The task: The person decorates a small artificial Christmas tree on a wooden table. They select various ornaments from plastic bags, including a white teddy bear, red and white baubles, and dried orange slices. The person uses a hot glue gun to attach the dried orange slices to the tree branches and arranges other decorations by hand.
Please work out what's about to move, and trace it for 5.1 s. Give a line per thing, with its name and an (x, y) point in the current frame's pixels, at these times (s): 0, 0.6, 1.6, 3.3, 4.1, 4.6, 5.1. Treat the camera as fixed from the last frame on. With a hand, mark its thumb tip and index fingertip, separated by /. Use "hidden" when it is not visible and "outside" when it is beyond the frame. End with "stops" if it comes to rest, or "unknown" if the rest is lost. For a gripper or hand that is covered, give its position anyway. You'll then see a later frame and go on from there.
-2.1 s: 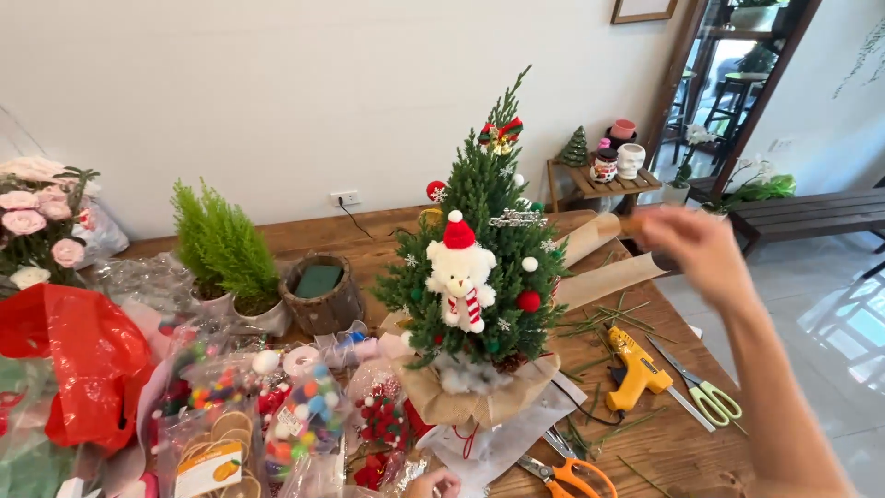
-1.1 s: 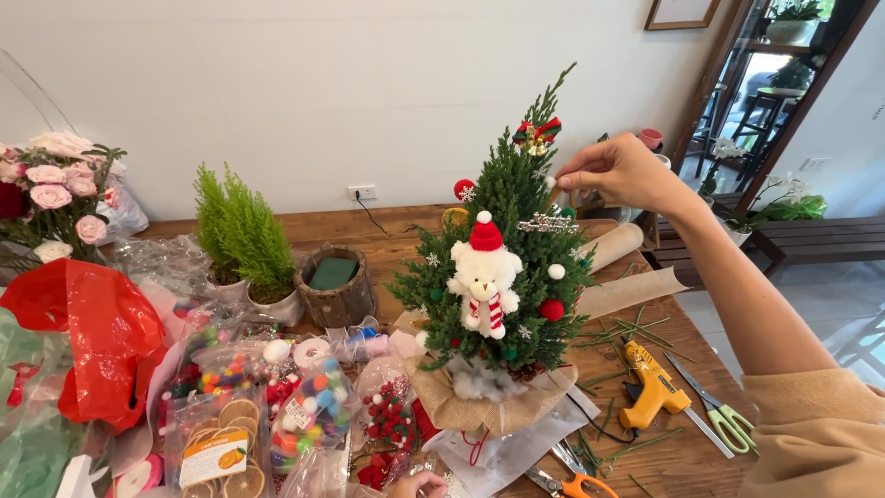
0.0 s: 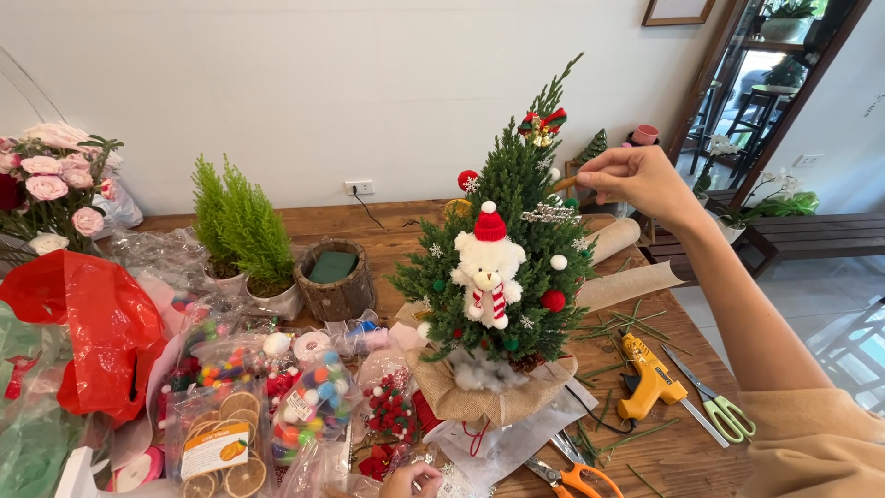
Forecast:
cinnamon stick: (567, 183) (568, 195) (562, 197) (568, 199) (523, 352) (493, 455) (407, 286)
left hand: (441, 479)/(442, 483) (442, 482)/(442, 485) (441, 485)/(441, 487) outside (424, 475)/(431, 463) (480, 456)/(480, 443) (400, 284)/(400, 277)
right hand: (580, 179)/(577, 180) (586, 198)/(582, 200) (579, 208)/(574, 203) (580, 206)/(584, 214) (573, 374)/(575, 381) (508, 453)/(499, 455) (557, 474)/(541, 470)

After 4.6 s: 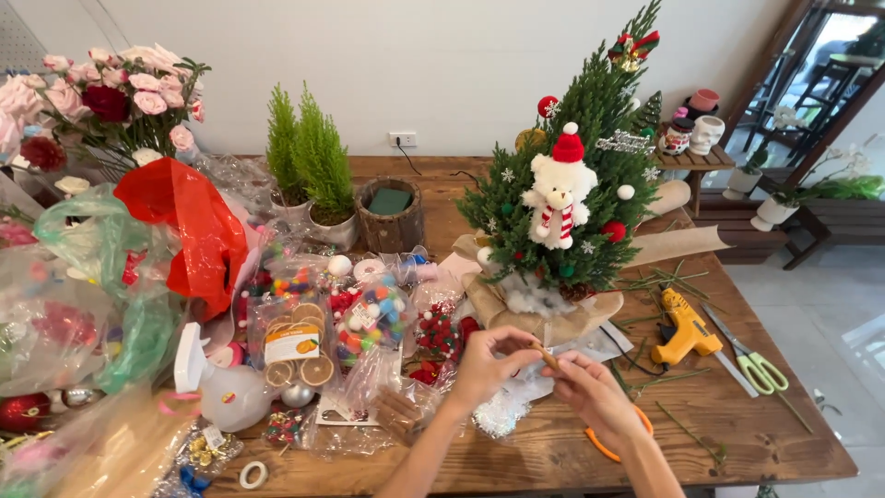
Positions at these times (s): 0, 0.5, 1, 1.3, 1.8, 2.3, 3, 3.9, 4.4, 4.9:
cinnamon stick: (548, 358) (482, 204) (499, 221) (509, 225) hidden hidden (512, 318) (660, 307) stops
yellow hot glue gun: (686, 329) (686, 329) (686, 329) (686, 329) (686, 329) (686, 329) (696, 323) (801, 336) (748, 345) (750, 347)
left hand: (539, 354)/(539, 344) (476, 200)/(476, 194) (494, 216)/(493, 212) (503, 217)/(502, 215) (506, 221)/(504, 218) (504, 221)/(500, 219) (500, 314)/(495, 306) (650, 310)/(645, 295) (650, 306)/(650, 291) (654, 305)/(660, 292)
right hand: (559, 361)/(550, 363) (598, 390)/(582, 387) (624, 437)/(603, 430) (572, 460)/(555, 450) outside/(563, 493) (641, 436)/(624, 427) (675, 333)/(694, 346) (755, 369)/(758, 352) (724, 385)/(714, 368) (730, 388)/(716, 372)

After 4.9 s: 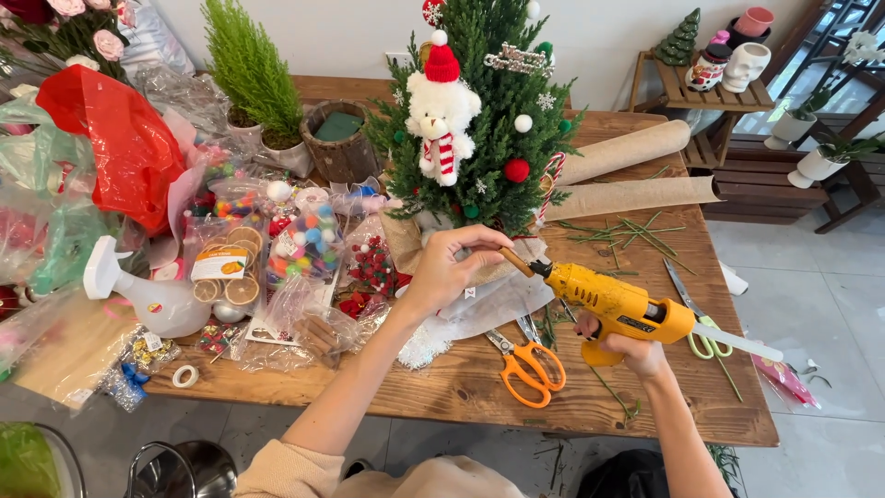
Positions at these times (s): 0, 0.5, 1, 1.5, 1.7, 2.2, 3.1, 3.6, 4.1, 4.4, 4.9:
cinnamon stick: (516, 261) (508, 254) (498, 256) (321, 172) (302, 136) (327, 138) hidden hidden hidden hidden (358, 147)
yellow hot glue gun: (615, 307) (615, 304) (600, 300) (615, 313) (596, 336) (576, 347) (454, 301) stops
left hand: (506, 254)/(512, 241) (498, 250)/(504, 236) (485, 252)/(488, 235) (313, 181)/(318, 172) (287, 145)/(290, 136) (316, 137)/(320, 132) (376, 147)/(377, 142) (378, 151)/(373, 147) (370, 158)/(370, 156) (370, 156)/(369, 151) (368, 146)/(367, 145)
right hand: (599, 347)/(592, 329) (598, 345)/(591, 329) (590, 343)/(583, 326) (620, 327)/(615, 309) (611, 335)/(604, 331) (587, 367)/(589, 372) (496, 300)/(504, 293) (403, 239)/(408, 220) (362, 207)/(384, 170) (361, 203)/(384, 166) (362, 199)/(384, 162)

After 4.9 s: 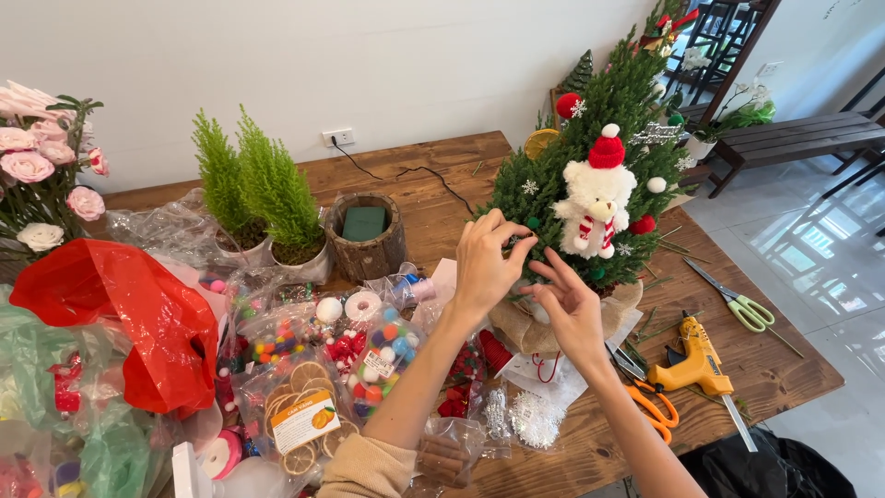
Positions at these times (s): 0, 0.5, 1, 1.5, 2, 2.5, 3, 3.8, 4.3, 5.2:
cinnamon stick: (519, 239) (516, 247) (520, 246) (527, 233) (527, 241) (528, 237) (527, 241) (531, 256) (535, 254) hidden
left hand: (535, 237)/(526, 235) (534, 243)/(523, 238) (521, 254)/(513, 242) (523, 236)/(519, 230) (520, 244)/(515, 236) (521, 235)/(517, 231) (521, 235)/(516, 231) (528, 265)/(521, 253) (540, 269)/(536, 256) (533, 251)/(539, 255)

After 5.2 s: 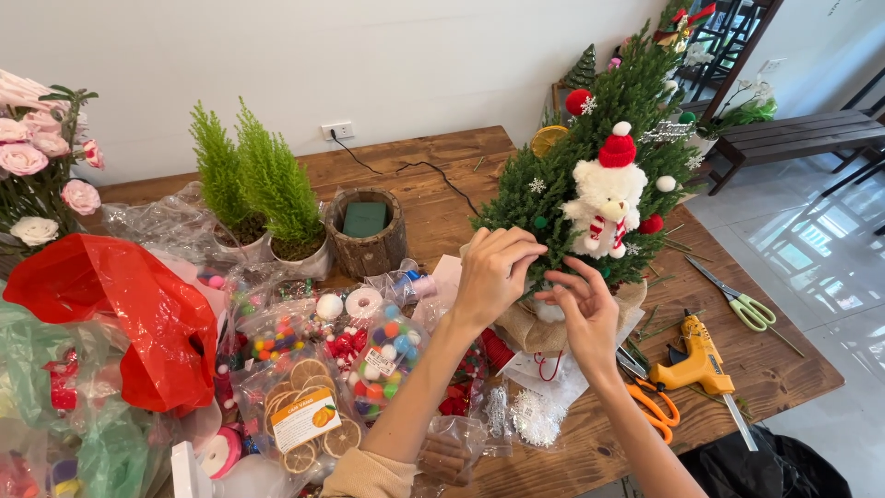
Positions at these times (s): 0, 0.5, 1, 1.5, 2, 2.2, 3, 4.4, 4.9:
left hand: (538, 250)/(545, 254) (542, 242)/(550, 251) (541, 238)/(555, 248) (542, 240)/(553, 232) (542, 240)/(552, 231) (543, 239)/(552, 232) (541, 235)/(543, 236) (543, 230)/(541, 229) (541, 227)/(539, 232)

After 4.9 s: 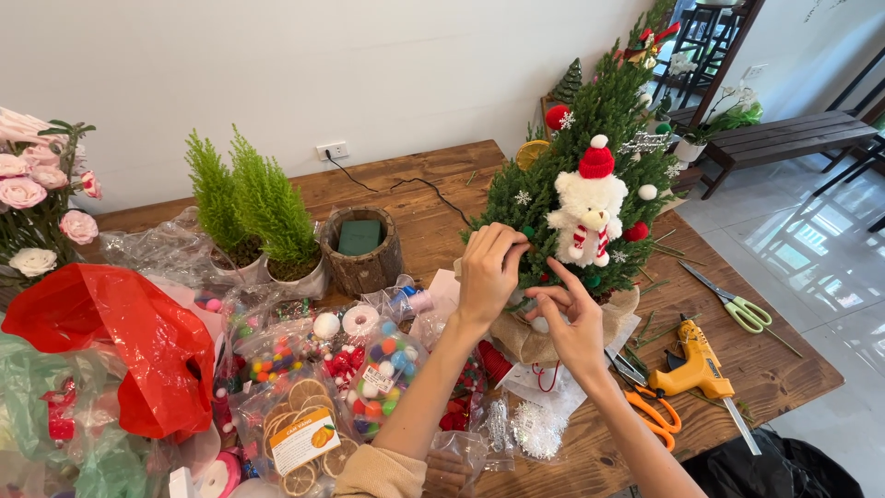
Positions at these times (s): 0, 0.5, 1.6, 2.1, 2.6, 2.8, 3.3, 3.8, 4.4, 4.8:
left hand: (528, 240)/(525, 244) (530, 239)/(525, 245) (532, 243)/(526, 249) (521, 245)/(517, 247) (510, 262)/(506, 257) (518, 253)/(513, 251) (515, 243)/(511, 244) (515, 248)/(512, 248) (531, 255)/(528, 253) (534, 257)/(535, 253)

